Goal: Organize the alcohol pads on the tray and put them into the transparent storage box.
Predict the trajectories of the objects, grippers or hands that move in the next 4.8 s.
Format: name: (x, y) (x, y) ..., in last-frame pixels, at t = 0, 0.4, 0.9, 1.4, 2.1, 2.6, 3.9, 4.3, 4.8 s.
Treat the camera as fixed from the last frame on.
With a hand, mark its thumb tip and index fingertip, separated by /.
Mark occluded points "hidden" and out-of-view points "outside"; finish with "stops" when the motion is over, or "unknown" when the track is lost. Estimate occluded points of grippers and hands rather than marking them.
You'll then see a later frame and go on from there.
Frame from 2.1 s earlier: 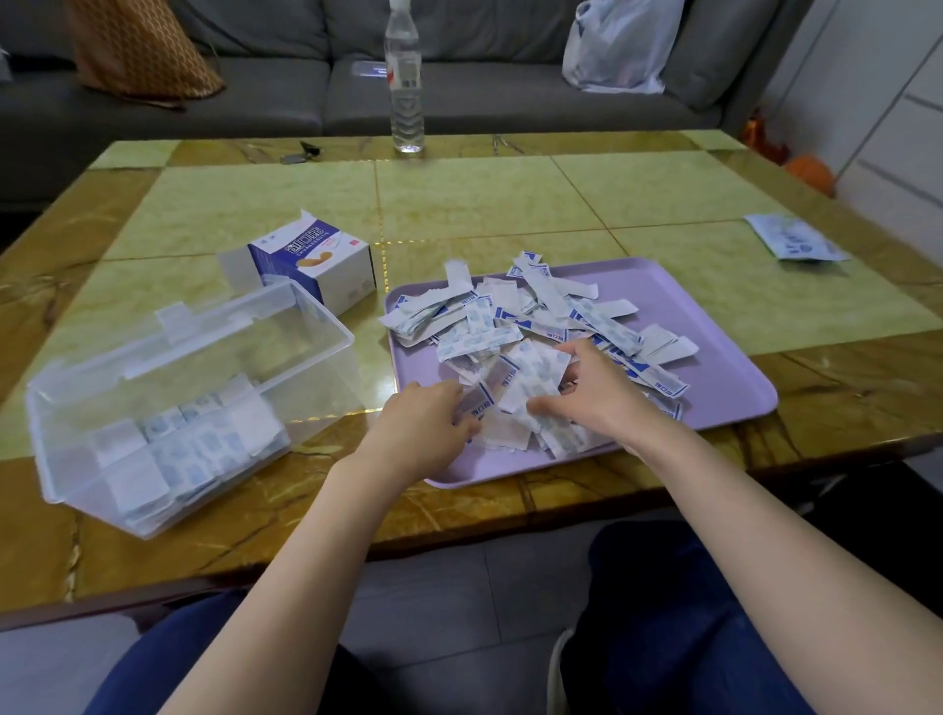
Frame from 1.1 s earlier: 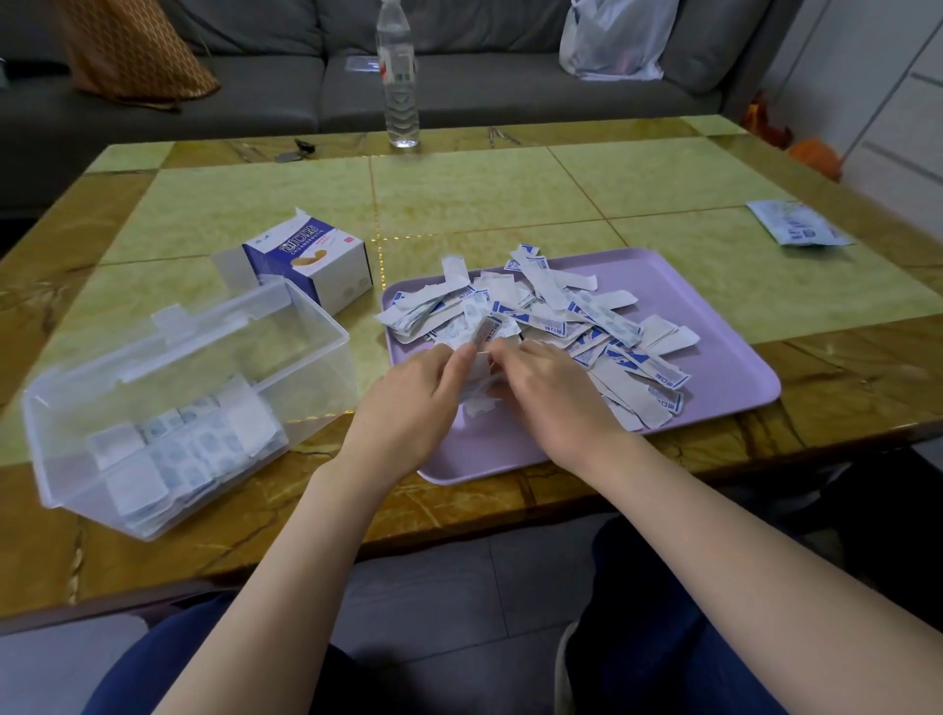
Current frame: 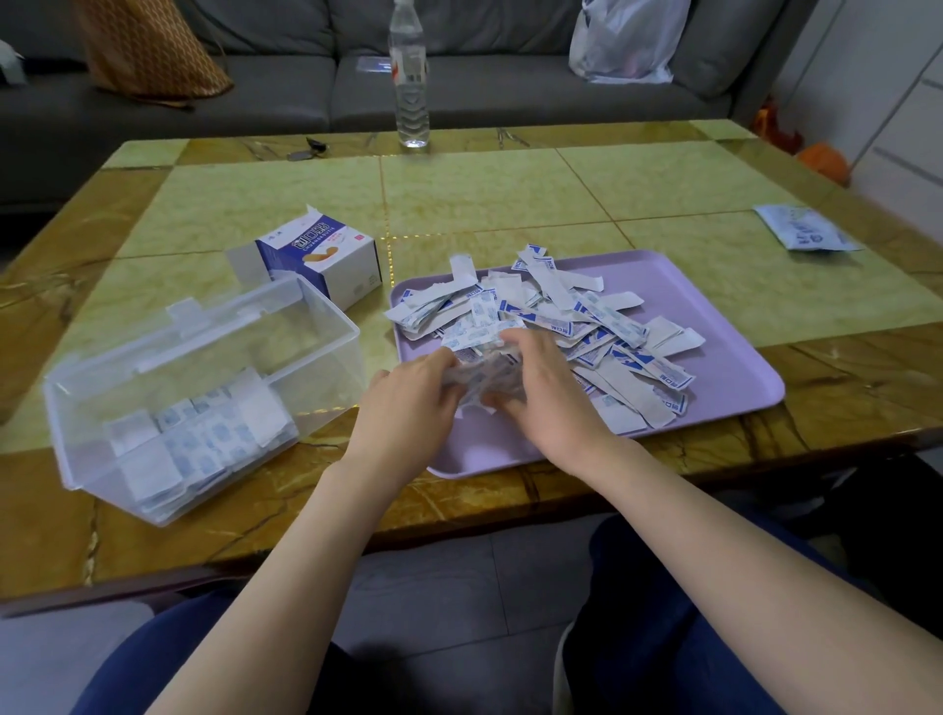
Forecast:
stack of white wrapped pads: (480, 377) (485, 386) (478, 391) (460, 407) (470, 394) (472, 402) (429, 397) (289, 402) (91, 395)
left hand: (456, 373)/(451, 371) (463, 389)/(447, 378) (455, 390)/(456, 374) (428, 414)/(434, 369) (455, 375)/(471, 376) (435, 436)/(436, 405) (388, 400)/(411, 382) (242, 408)/(255, 384) (71, 373)/(34, 369)
right hand: (486, 391)/(498, 330) (507, 397)/(486, 346) (507, 388)/(495, 368) (502, 391)/(479, 383) (483, 402)/(469, 359) (490, 419)/(475, 369) (454, 390)/(429, 373) (330, 407)/(299, 375) (136, 375)/(126, 366)

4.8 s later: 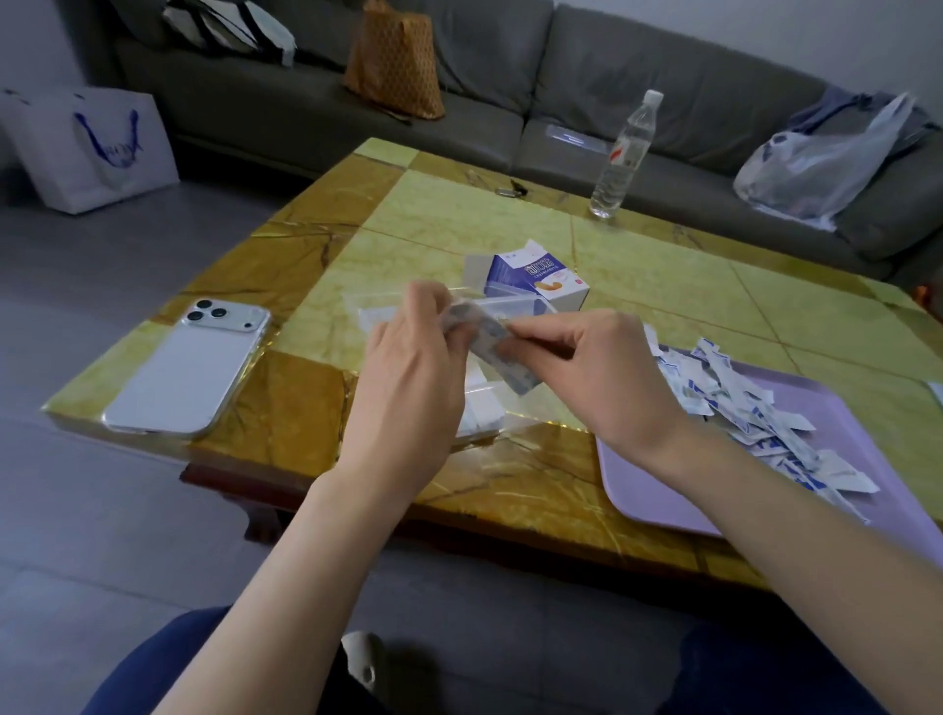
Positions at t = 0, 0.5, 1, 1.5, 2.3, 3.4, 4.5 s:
stack of white wrapped pads: (491, 345) (514, 349) (506, 386) (506, 392) hidden (501, 386) (501, 386)
stack of white wrapped pads: hidden hidden hidden hidden hidden (680, 423) (669, 404)
left hand: (468, 323)/(459, 312) (492, 377)/(490, 372) (483, 373)/(485, 374) (484, 372)/(485, 375) (544, 376)/(555, 366) (634, 430)/(624, 426) (663, 428)/(665, 432)
right hand: (498, 340)/(486, 330) (526, 345)/(533, 349) (511, 384)/(524, 380) (511, 373)/(511, 378) (630, 341)/(617, 322) (705, 387)/(707, 402) (685, 453)/(662, 437)

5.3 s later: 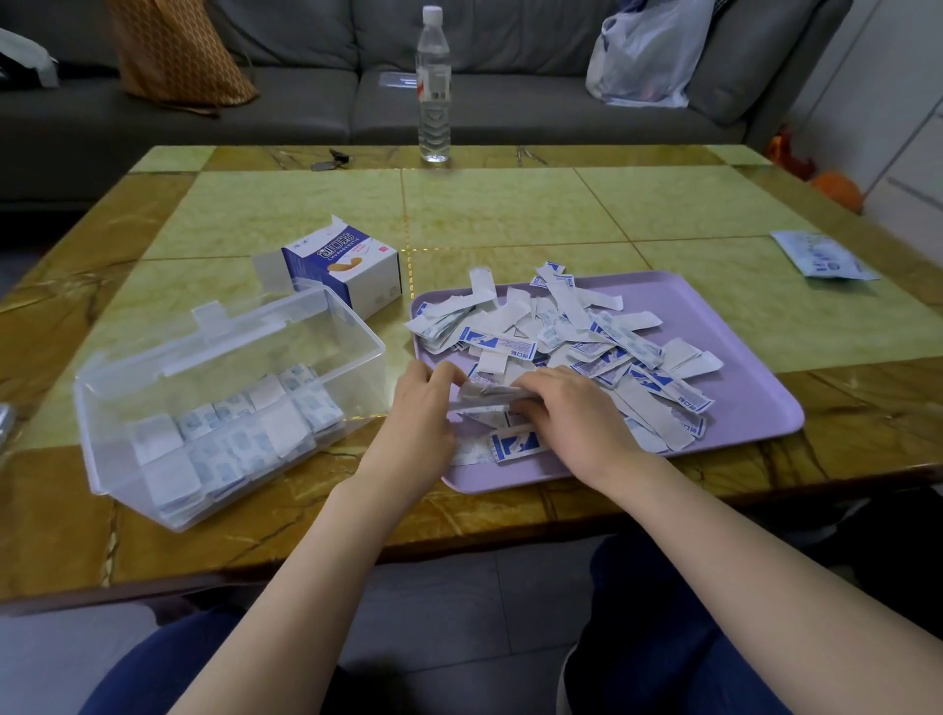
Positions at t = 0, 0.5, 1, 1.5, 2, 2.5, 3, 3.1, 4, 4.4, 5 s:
stack of white wrapped pads: (486, 392) (493, 387) (498, 395) (490, 391) (486, 415) (489, 409) (454, 401) (450, 404) (309, 386) (258, 398) (235, 378)
left hand: (447, 413)/(467, 379) (487, 397)/(444, 334) (476, 415)/(486, 389) (458, 399)/(453, 392) (463, 415)/(463, 416) (477, 406)/(473, 402) (432, 397)/(433, 408) (434, 402)/(438, 410) (301, 368)/(291, 389) (241, 386)/(246, 398) (201, 351)/(223, 355)
right hand: (522, 391)/(513, 395) (527, 375)/(514, 369) (508, 422)/(489, 364) (519, 384)/(506, 379) (524, 406)/(489, 388) (502, 407)/(489, 403) (486, 399)/(472, 396) (484, 404)/(467, 397) (388, 405)/(342, 395) (307, 397)/(294, 402) (204, 468)/(239, 351)

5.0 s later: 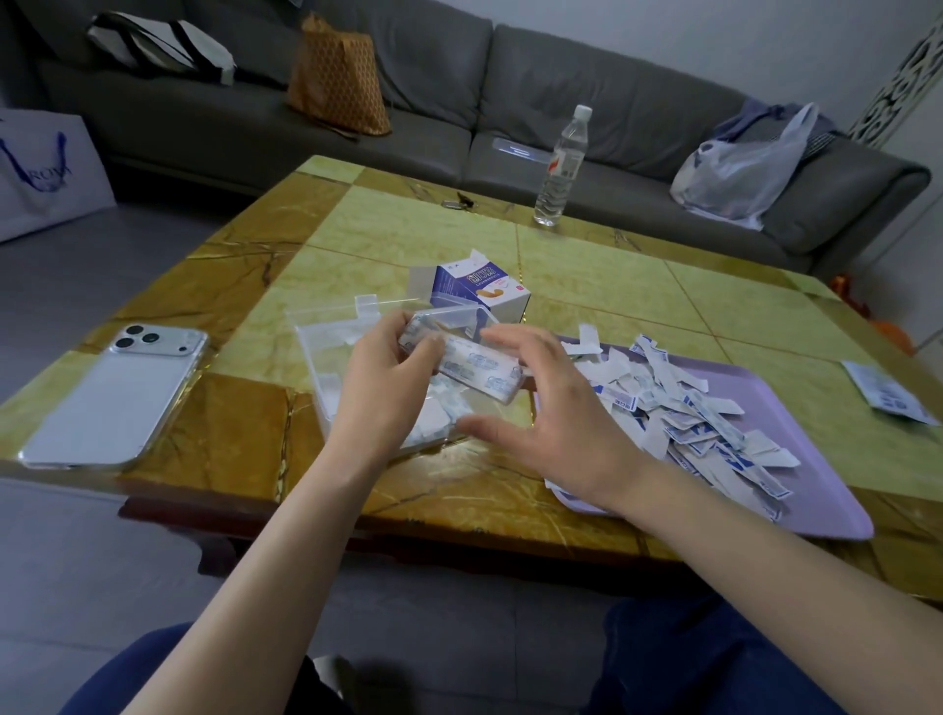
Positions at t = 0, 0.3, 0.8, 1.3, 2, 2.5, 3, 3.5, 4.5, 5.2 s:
stack of white wrapped pads: (464, 358) (510, 387) (578, 451) (569, 422) (522, 372) (473, 310) (459, 312) (457, 335) (479, 392) (479, 386)
left hand: (435, 332)/(448, 339) (494, 375)/(488, 383) (545, 443)/(552, 442) (552, 408)/(558, 409) (511, 349)/(503, 360) (450, 372)/(460, 365) (442, 374)/(456, 377) (439, 375)/(457, 376) (442, 373)/(462, 376) (453, 375)/(469, 368)
right hand: (453, 418)/(469, 339) (518, 392)/(514, 383) (597, 455)/(576, 429) (582, 435)/(573, 437) (554, 391)/(547, 389) (486, 306)/(485, 300) (464, 307)/(465, 302) (460, 325)/(458, 319) (475, 361)/(459, 382) (489, 309)/(474, 309)

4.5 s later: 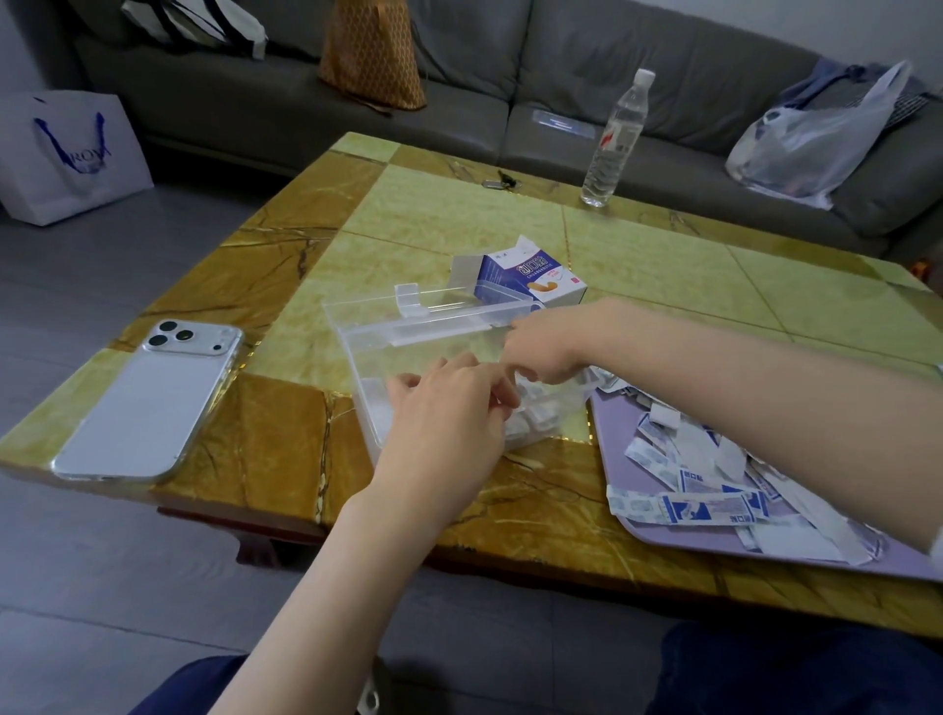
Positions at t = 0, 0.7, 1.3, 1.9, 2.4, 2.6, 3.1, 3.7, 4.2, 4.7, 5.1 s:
stack of blue-and-white wrapped pads: hidden hidden (692, 484) (706, 475) (687, 457) (680, 461) (682, 472) (675, 464) (696, 441) (678, 447) (669, 453)
left hand: (499, 386)/(521, 389) (512, 389)/(529, 380) (670, 504)/(651, 448) (674, 485)/(723, 419) (666, 449)/(678, 441) (662, 462)/(647, 433) (656, 479)/(662, 461) (662, 457)/(646, 445) (680, 433)/(669, 442) (650, 428)/(671, 438) (645, 420)/(666, 430)
right hand: (528, 365)/(508, 387) (552, 311)/(532, 310) (685, 515)/(682, 427) (697, 497)/(708, 496) (710, 461)/(674, 431) (709, 467)/(681, 422) (699, 468)/(673, 446) (698, 473)/(666, 440) (709, 446)/(689, 432) (686, 458)/(672, 438) (665, 449)/(649, 425)

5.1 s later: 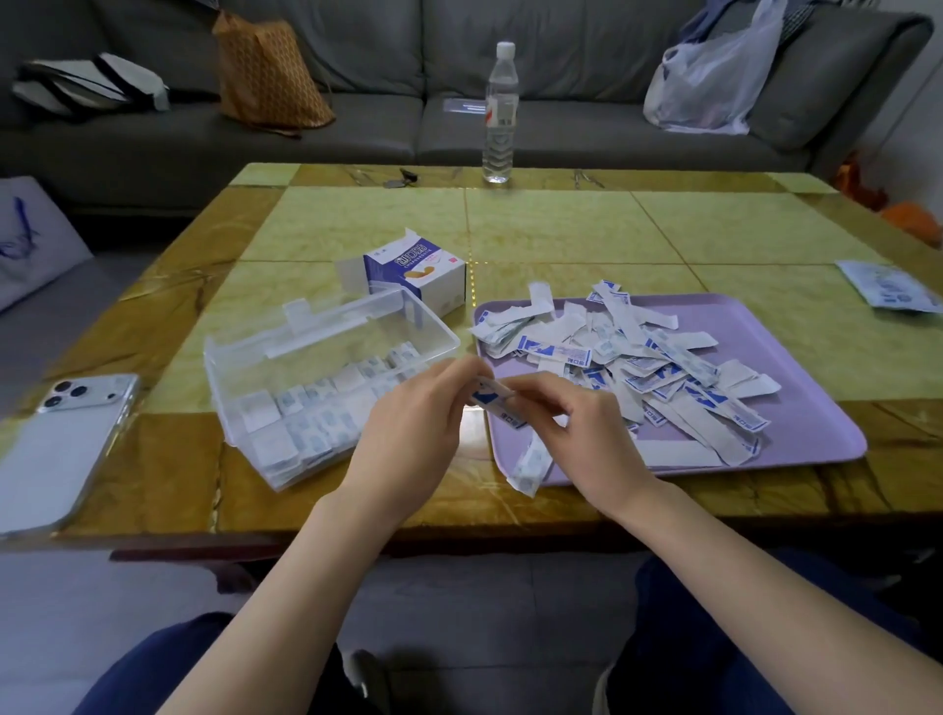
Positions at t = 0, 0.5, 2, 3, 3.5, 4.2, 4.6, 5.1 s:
stack of blue-and-white wrapped pads: (498, 401) (371, 378) (292, 413) (296, 416) stops
loose bunch of wrapped pads: hidden hidden hidden hidden (565, 410) (562, 411) (552, 392) (556, 354)
left hand: (473, 376)/(494, 381) (337, 349)/(360, 340) (230, 407)/(210, 362) (300, 386)/(311, 357) (546, 445)/(541, 434) (558, 433)/(530, 401) (563, 426)/(527, 389) (542, 373)/(533, 382)
right hand: (509, 398)/(496, 380) (378, 372)/(364, 351) (298, 418)/(315, 398) (417, 319)/(411, 311) (573, 402)/(596, 368) (557, 419)/(571, 375) (558, 410)/(550, 407) (590, 355)/(585, 360)

